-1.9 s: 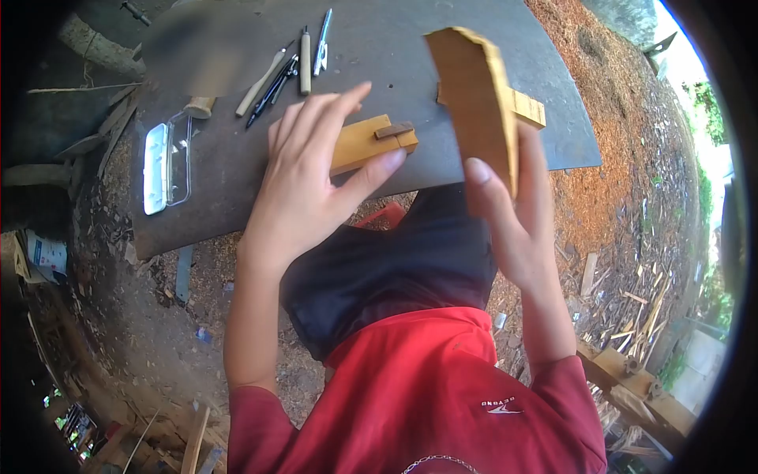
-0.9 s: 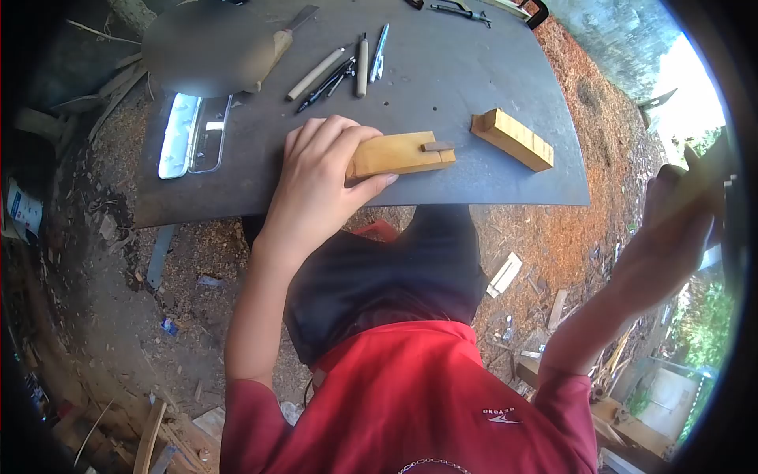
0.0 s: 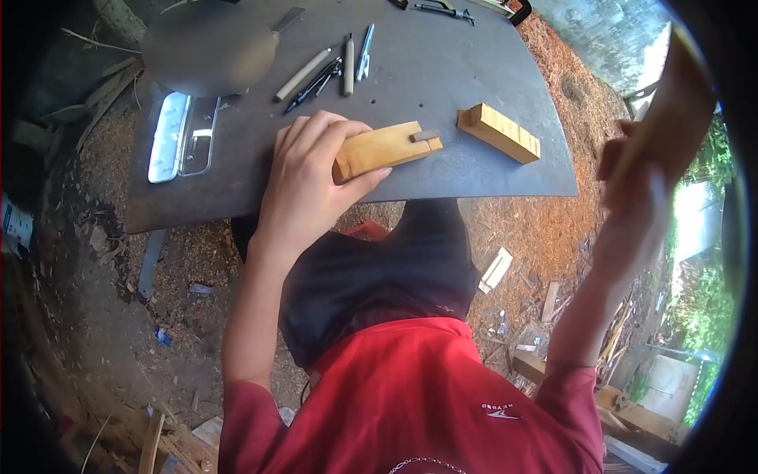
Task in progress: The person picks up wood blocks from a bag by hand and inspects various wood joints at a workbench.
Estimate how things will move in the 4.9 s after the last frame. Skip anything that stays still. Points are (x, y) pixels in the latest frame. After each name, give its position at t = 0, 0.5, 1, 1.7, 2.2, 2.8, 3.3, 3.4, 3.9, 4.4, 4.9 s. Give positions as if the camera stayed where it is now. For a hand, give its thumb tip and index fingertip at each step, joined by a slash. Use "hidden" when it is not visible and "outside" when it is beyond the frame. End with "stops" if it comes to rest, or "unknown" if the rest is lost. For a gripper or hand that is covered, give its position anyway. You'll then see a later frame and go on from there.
wood block with stepped, notched end: (666, 116) (513, 124) (470, 141) stops
wood block with dark spline insert: (383, 149) (384, 153) (439, 134) (628, 211) (573, 216) (682, 205) (692, 235) (589, 203) (590, 202) (624, 192) (600, 209)
left hand: (378, 171)/(363, 134) (381, 169)/(366, 133) (438, 179)/(432, 150) (562, 246)/(558, 224) (537, 236)/(546, 212) (529, 239)/(540, 214) (526, 241)/(539, 215) stops
right hand: (648, 163)/(616, 125) (511, 161)/(520, 163) (462, 233)/(463, 163) (620, 240)/(620, 228) (575, 236)/(579, 237) (671, 225)/(661, 213) (672, 234)/(664, 220) (596, 221)/(594, 219) (593, 221)/(577, 220) (621, 212)/(614, 214) (602, 219)/(600, 224)

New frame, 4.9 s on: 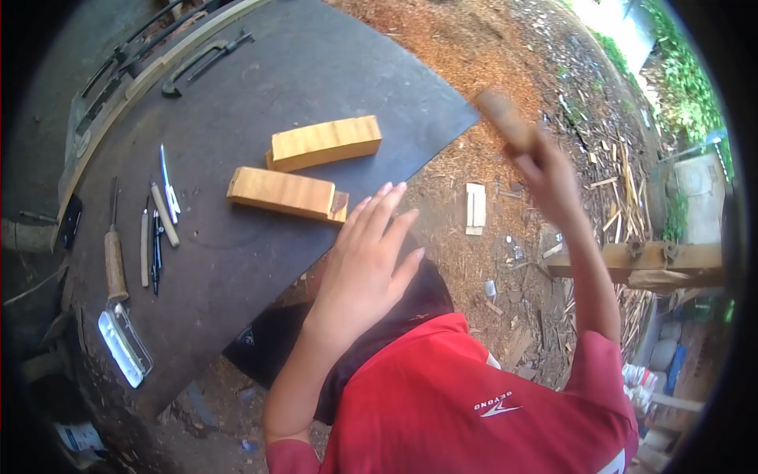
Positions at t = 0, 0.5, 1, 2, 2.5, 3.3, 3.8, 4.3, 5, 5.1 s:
wood block with stepped, notched end: (287, 194) (287, 194) (287, 194) (283, 192) (263, 187) (248, 196) stops
wood block with dark spline insert: (507, 122) (556, 106) (557, 107) (604, 109) (562, 152) (644, 144) (511, 162) (379, 273) (348, 253) (344, 255)
left hand: (418, 250)/(415, 212) (417, 258)/(411, 222) (418, 253)/(414, 222) (414, 251)/(405, 217) (376, 247)/(371, 237) (375, 245)/(367, 231) (379, 242)/(368, 228) (378, 289)/(350, 213) (366, 284)/(291, 247) (364, 286)/(286, 247)
right hand: (515, 133)/(520, 136) (551, 130)/(552, 117) (555, 142)/(551, 139) (585, 142)/(558, 126) (509, 162)/(507, 149) (565, 131)/(557, 111) (534, 182)/(493, 199) (438, 274)/(364, 312) (341, 316)/(329, 245) (333, 312)/(327, 251)

